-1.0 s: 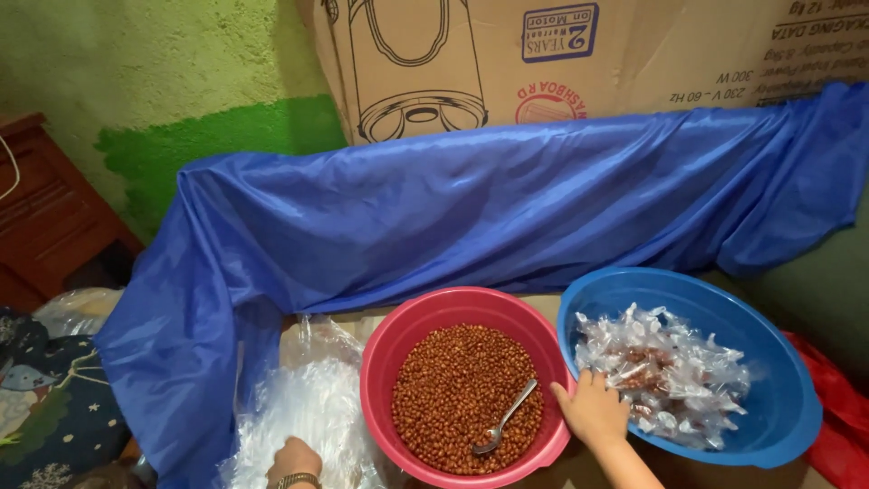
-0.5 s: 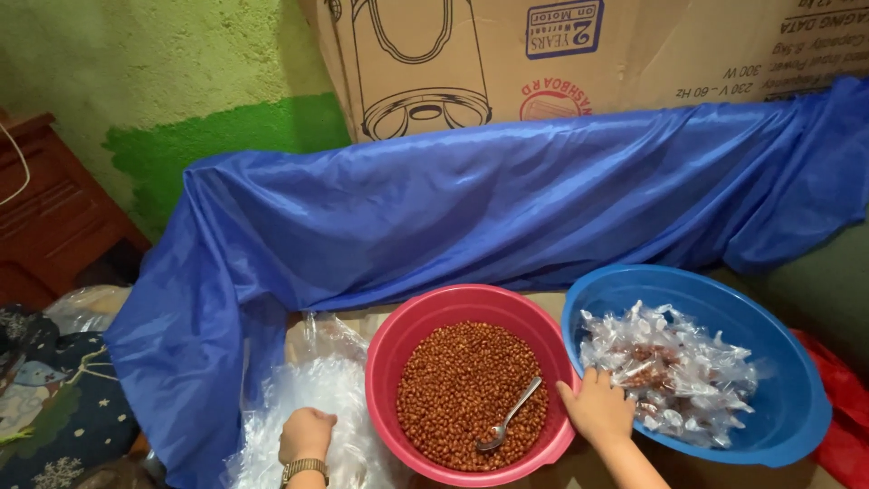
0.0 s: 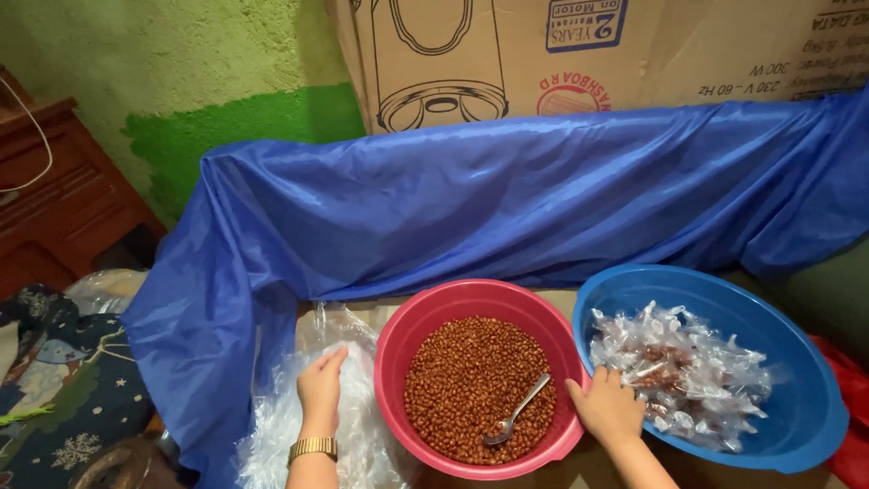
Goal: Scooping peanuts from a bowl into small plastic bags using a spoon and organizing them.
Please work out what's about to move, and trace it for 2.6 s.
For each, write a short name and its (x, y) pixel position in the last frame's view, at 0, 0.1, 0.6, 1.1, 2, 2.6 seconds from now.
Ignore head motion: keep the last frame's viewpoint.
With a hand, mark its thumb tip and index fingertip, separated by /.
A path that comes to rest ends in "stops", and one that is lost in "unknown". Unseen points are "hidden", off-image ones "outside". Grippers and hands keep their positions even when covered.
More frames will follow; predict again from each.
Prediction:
small clear plastic bag: hidden (342, 343) (435, 335) (516, 360) (432, 412) (430, 385)
metal spoon: (517, 413) (517, 413) (517, 413) (517, 413) (515, 417) (497, 350)
left hand: (346, 349)/(342, 351) (352, 340)/(350, 334) (451, 348)/(452, 348) (506, 372)/(484, 334) (425, 359)/(411, 365) (398, 343)/(383, 339)
right hand: (568, 377)/(599, 371) (566, 377)/(602, 363) (499, 385)/(491, 359) (535, 366)/(530, 364) (537, 385)/(532, 389) (506, 350)/(505, 356)

